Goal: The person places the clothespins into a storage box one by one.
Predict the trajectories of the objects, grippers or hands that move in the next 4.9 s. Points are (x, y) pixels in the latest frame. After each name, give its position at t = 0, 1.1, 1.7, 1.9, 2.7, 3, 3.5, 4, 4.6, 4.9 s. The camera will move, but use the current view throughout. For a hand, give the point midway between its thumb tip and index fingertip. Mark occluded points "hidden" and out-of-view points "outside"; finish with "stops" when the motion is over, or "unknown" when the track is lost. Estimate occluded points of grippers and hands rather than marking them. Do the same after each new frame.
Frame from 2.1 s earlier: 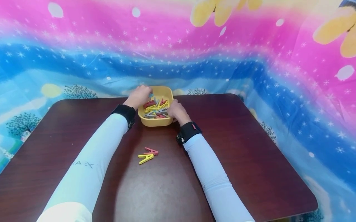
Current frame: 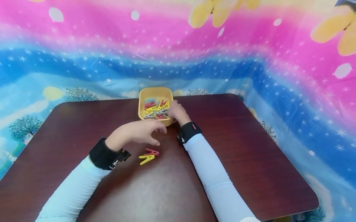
red clothespin: (152, 152) (154, 149) (156, 146) (157, 145) (157, 145) (158, 145) (158, 144) (158, 130) (160, 98) (163, 99)
left hand: (164, 139) (155, 152) (158, 148) (158, 148) (158, 148) (158, 148) (160, 147) (163, 132) (165, 102) (167, 102)

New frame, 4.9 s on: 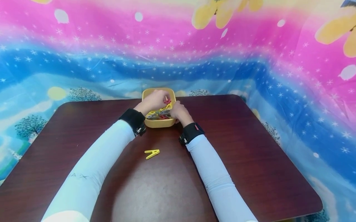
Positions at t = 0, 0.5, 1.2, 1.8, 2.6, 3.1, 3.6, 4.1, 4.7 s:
left hand: (169, 103) (168, 102) (167, 106) (167, 107) (167, 133) (160, 152) (159, 154) (156, 155) (155, 155)

